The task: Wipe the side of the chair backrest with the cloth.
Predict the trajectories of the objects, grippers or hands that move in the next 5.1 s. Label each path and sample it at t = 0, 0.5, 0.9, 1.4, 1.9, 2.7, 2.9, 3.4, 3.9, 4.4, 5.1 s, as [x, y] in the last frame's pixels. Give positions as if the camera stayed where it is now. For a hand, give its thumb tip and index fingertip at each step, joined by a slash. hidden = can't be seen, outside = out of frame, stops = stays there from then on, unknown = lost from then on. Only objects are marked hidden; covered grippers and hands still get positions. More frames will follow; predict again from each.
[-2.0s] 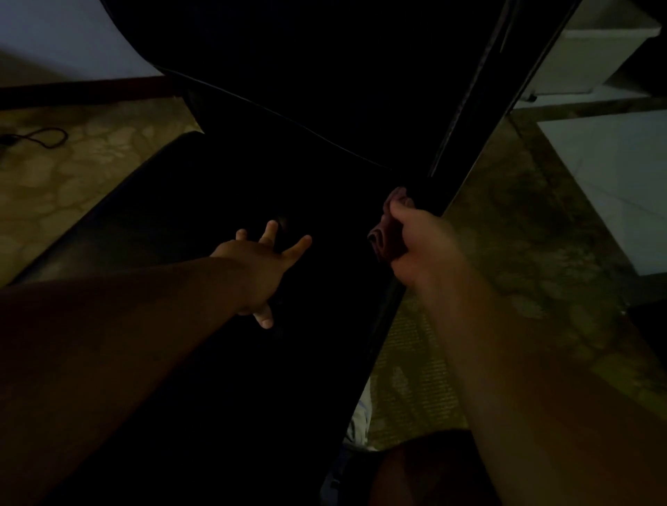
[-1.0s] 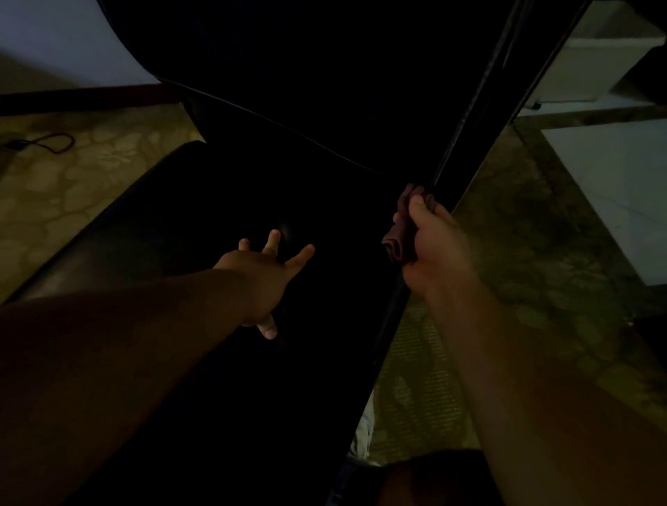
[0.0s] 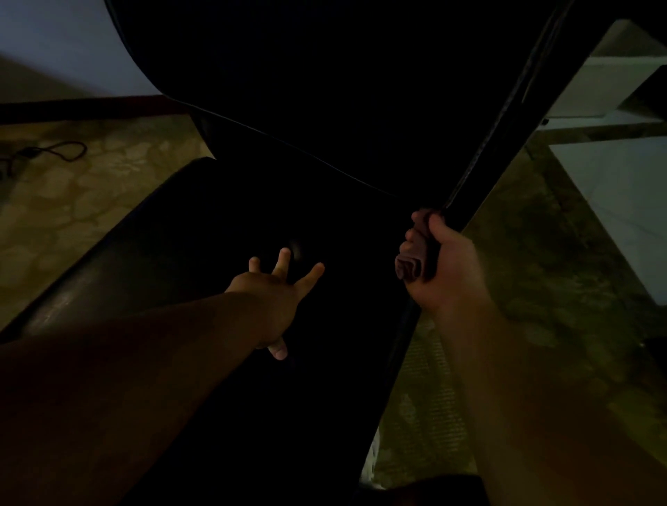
rolled maroon cloth: [418, 249] [420, 249] [414, 243] [410, 239] [400, 232] [392, 237] [401, 232] [394, 228] [391, 225] [388, 221] [384, 221]
left hand: [277, 354]/[320, 262] [276, 354]/[319, 262] [278, 353]/[319, 261] [279, 352]/[318, 259] [282, 351]/[318, 257] [256, 323]/[297, 245] [241, 329]/[286, 246] stops
right hand: [426, 218]/[408, 218] [423, 214]/[406, 216] [417, 210]/[402, 211] [416, 208]/[405, 205] [408, 204]/[396, 201] [398, 209]/[388, 210] [405, 203]/[392, 202] [399, 198]/[386, 197] [393, 193]/[383, 193] [383, 188]/[372, 189] [381, 193]/[373, 190]

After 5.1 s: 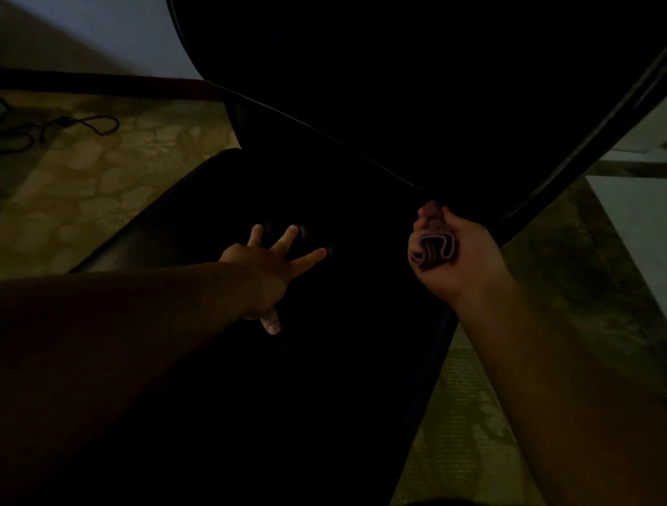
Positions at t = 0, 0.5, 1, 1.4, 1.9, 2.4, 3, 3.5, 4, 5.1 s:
rolled maroon cloth: [434, 238] [428, 234] [422, 228] [423, 228] [422, 226] [414, 223] [410, 216] [402, 211] [394, 211] [383, 208]
left hand: [268, 331]/[321, 250] [269, 330]/[322, 250] [269, 331]/[321, 250] [269, 331]/[320, 251] [269, 331]/[321, 251] [269, 331]/[322, 250] [271, 330]/[323, 248] [270, 329]/[322, 249] [270, 330]/[321, 248] [275, 298]/[308, 216]
right hand: [435, 208]/[426, 204] [430, 204]/[419, 201] [422, 200]/[414, 198] [420, 192]/[405, 193] [419, 189]/[407, 191] [412, 190]/[398, 191] [408, 182]/[395, 182] [400, 178]/[384, 178] [390, 178]/[377, 179] [385, 177]/[365, 178]

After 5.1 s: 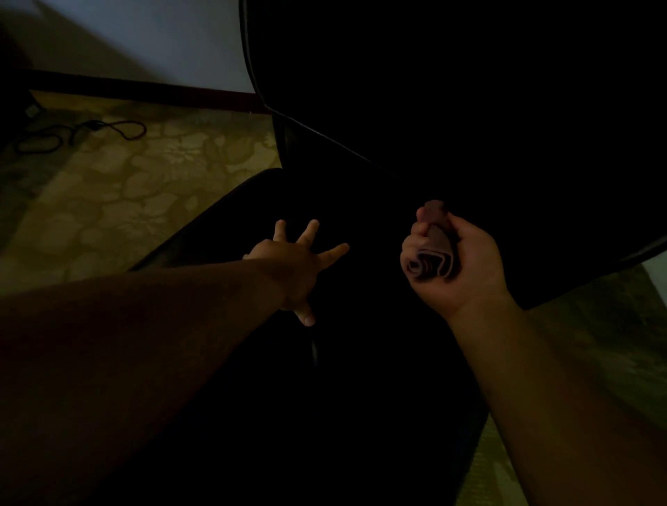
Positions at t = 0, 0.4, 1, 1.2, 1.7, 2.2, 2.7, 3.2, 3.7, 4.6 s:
rolled maroon cloth: [434, 245] [429, 241] [426, 238] [417, 241] [416, 230] [404, 223] [405, 224] [395, 220] [393, 218] [385, 207]
right hand: [436, 213]/[417, 214] [438, 210]/[420, 207] [428, 206]/[412, 206] [426, 210]/[412, 207] [424, 202]/[406, 198] [415, 196]/[401, 188] [410, 197]/[393, 193] [401, 189]/[382, 188] [400, 186]/[384, 183] [389, 176]/[372, 175]

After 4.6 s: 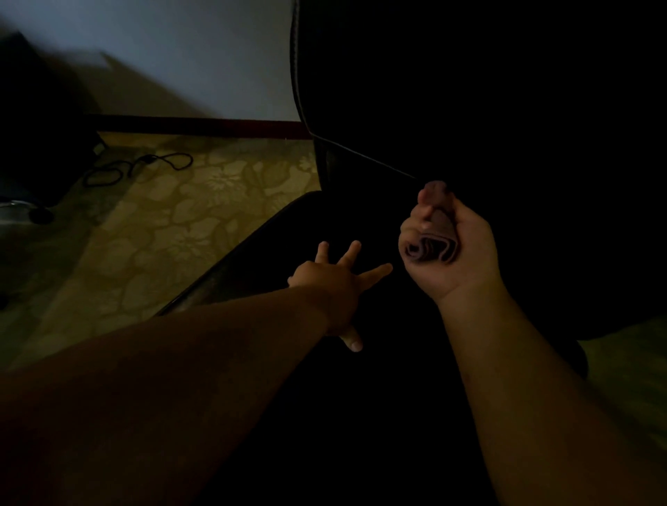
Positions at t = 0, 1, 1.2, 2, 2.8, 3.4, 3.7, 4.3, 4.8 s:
rolled maroon cloth: [435, 226] [417, 218] [414, 217] [413, 214] [402, 214] [371, 203] [329, 208] [313, 209] [311, 212]
left hand: [356, 350]/[388, 264] [358, 349]/[389, 262] [359, 349]/[390, 263] [354, 308]/[361, 243] [360, 309]/[359, 241] [341, 302]/[329, 246] [288, 312]/[299, 257] [254, 332]/[271, 244] [259, 328]/[274, 243]
right hand: [437, 195]/[420, 195] [421, 191]/[410, 192] [423, 189]/[409, 191] [417, 186]/[399, 185] [410, 182]/[393, 188] [372, 169]/[356, 172] [329, 171]/[311, 177] [318, 177]/[299, 181] [314, 177]/[299, 180]

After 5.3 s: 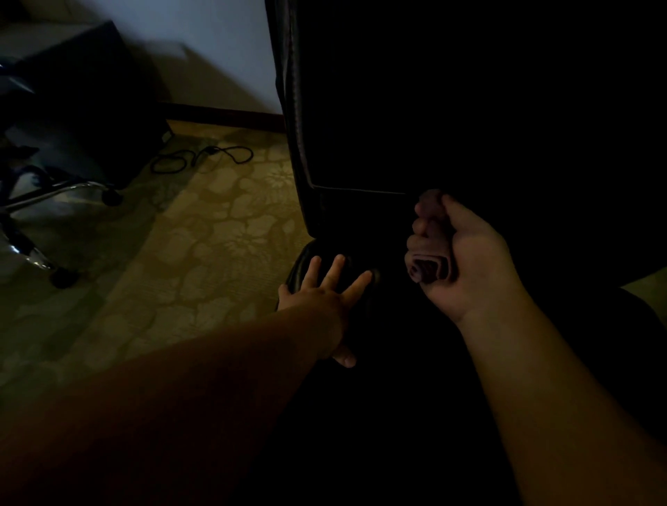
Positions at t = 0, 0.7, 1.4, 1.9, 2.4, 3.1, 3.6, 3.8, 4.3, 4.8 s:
rolled maroon cloth: [431, 241] [418, 241] [405, 235] [398, 235] [393, 235] [384, 235] [371, 239] [374, 234] [368, 234] [358, 236]
right hand: [438, 197]/[418, 207] [427, 201]/[412, 206] [409, 189]/[392, 204] [403, 194]/[389, 200] [394, 194]/[379, 203] [382, 194]/[365, 203] [370, 194]/[356, 205] [368, 189]/[354, 199] [364, 190]/[349, 202] [358, 193]/[343, 203]

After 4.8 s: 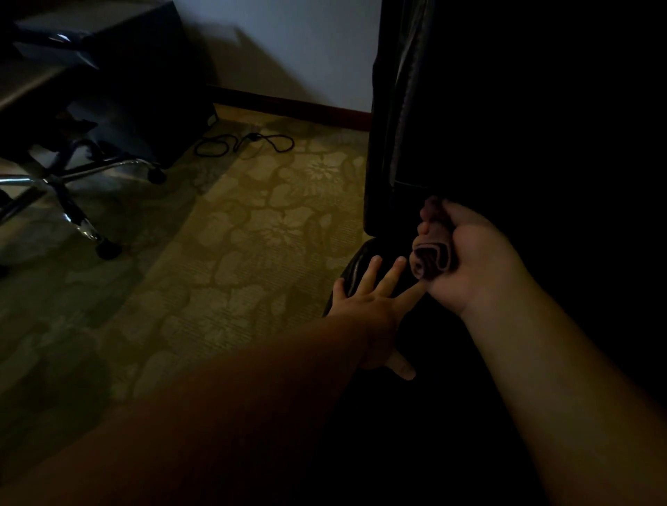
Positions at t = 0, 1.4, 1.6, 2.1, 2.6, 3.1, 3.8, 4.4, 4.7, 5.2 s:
rolled maroon cloth: [434, 241] [411, 228] [417, 229] [411, 227] [407, 228] [389, 225] [373, 220] [376, 228] [367, 223] [380, 221]
left hand: [406, 376]/[429, 276] [410, 374]/[425, 278] [410, 374]/[426, 274] [411, 373]/[425, 275] [411, 374]/[423, 280] [412, 372]/[424, 276] [416, 367]/[418, 274] [412, 357]/[413, 281] [410, 350]/[412, 283] [416, 358]/[416, 277]
right hand: [438, 194]/[422, 203] [410, 186]/[404, 194] [411, 185]/[401, 197] [396, 185]/[391, 196] [394, 190]/[391, 196] [393, 192]/[382, 198] [383, 189]/[368, 192] [388, 190]/[372, 201] [382, 188]/[367, 197] [383, 189]/[371, 192]

